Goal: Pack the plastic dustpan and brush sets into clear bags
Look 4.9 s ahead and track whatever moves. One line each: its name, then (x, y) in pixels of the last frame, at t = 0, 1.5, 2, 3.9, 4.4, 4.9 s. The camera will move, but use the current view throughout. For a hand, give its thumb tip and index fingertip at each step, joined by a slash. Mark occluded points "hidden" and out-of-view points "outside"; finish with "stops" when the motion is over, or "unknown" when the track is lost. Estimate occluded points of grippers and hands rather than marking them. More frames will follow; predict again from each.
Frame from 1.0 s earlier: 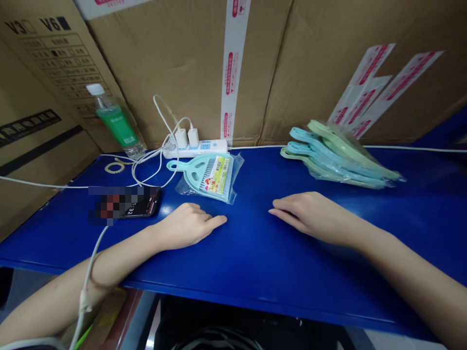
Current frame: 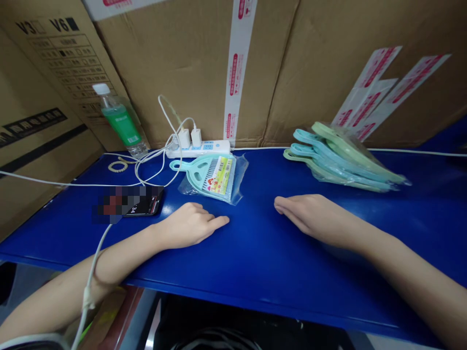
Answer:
right hand: (279, 208)/(286, 220) (273, 211)/(287, 225) (273, 212)/(288, 224) (271, 316)/(251, 285) unknown

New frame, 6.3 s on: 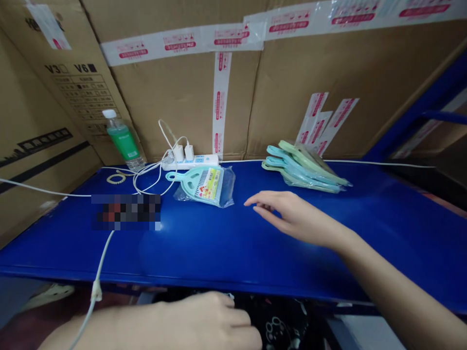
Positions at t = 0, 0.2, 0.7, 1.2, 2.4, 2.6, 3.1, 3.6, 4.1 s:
left hand: outside/(242, 348) (250, 347)/(249, 338) (219, 225)/(224, 224) (214, 233)/(219, 232) (212, 231)/(203, 235) (212, 232)/(204, 235) (212, 232)/(204, 235) (213, 232)/(204, 234) (212, 229)/(204, 231)
right hand: (255, 205)/(243, 207) (253, 190)/(244, 192) (244, 201)/(236, 198) (245, 203)/(236, 200) (247, 204)/(246, 208) (247, 204)/(250, 211) (245, 203)/(253, 212) (243, 205)/(255, 216) (247, 205)/(261, 211)

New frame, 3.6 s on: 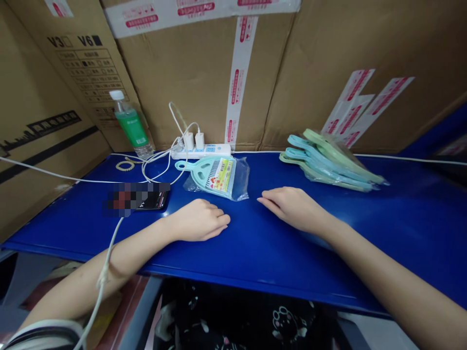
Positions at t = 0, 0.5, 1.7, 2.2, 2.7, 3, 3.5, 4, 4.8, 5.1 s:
right hand: (259, 198)/(272, 211) (264, 199)/(280, 206) (263, 201)/(280, 209) (264, 202)/(275, 210) (262, 204)/(270, 212) (261, 204)/(269, 212) (265, 201)/(271, 203) (265, 203)/(275, 208) (269, 203)/(274, 205) (270, 202)/(273, 203)

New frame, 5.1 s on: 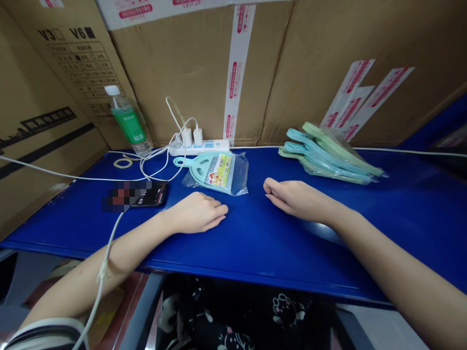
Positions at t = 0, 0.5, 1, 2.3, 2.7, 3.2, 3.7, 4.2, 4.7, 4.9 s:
left hand: (223, 217)/(214, 219) (223, 216)/(213, 219) (223, 216)/(214, 219) (223, 216)/(214, 219) (223, 216)/(214, 219) (223, 212)/(214, 216) (202, 188)/(205, 181) (200, 192)/(204, 185) (198, 194)/(220, 181) (197, 195)/(216, 186)
right hand: (269, 196)/(272, 197) (270, 195)/(271, 198) (270, 195)/(270, 198) (269, 195)/(271, 199) (269, 194)/(270, 198) (269, 194)/(271, 197) (267, 186)/(259, 188) (224, 182)/(220, 166) (215, 189)/(213, 166) (216, 190)/(212, 165)

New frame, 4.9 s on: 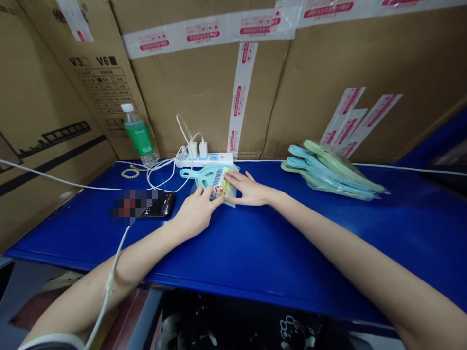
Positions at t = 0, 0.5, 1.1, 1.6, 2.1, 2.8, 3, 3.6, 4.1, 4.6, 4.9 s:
bagged light blue dustpan and brush set: (217, 182) (217, 184) (216, 188) (222, 198) (224, 200) (223, 200) (223, 201) (224, 200) (226, 193) (227, 191) (225, 187)
left hand: (204, 207)/(223, 199) (204, 209)/(220, 203) (220, 212)/(220, 210) (227, 224)/(227, 227) (231, 228)/(231, 231) (230, 229)/(232, 229) (230, 228)/(230, 229) (237, 227)/(232, 232) (233, 217)/(231, 220) (233, 213)/(231, 217) (229, 207)/(230, 211)
right hand: (222, 202)/(218, 177) (223, 191)/(219, 176) (223, 197)/(221, 175) (234, 182)/(231, 180) (236, 183)/(234, 185) (232, 194)/(231, 185) (232, 186)/(233, 185) (234, 181)/(232, 183) (238, 178)/(233, 177) (240, 175)/(237, 177) (242, 174)/(236, 170)

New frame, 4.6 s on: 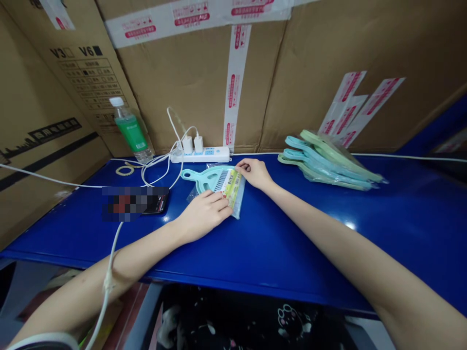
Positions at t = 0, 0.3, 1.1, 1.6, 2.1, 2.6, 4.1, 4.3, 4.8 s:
left hand: (227, 208)/(226, 212) (223, 202)/(224, 206) (222, 206)/(230, 204) (227, 219)/(229, 224) (234, 229)/(217, 231) (214, 200)/(217, 192) (213, 205)/(220, 205) (220, 205)/(221, 205) (223, 203)/(221, 207)
right hand: (235, 169)/(232, 171) (237, 168)/(231, 164) (237, 171)/(231, 175) (252, 181)/(254, 185) (261, 196)/(272, 204) (246, 201)/(234, 192) (233, 180)/(225, 172) stops

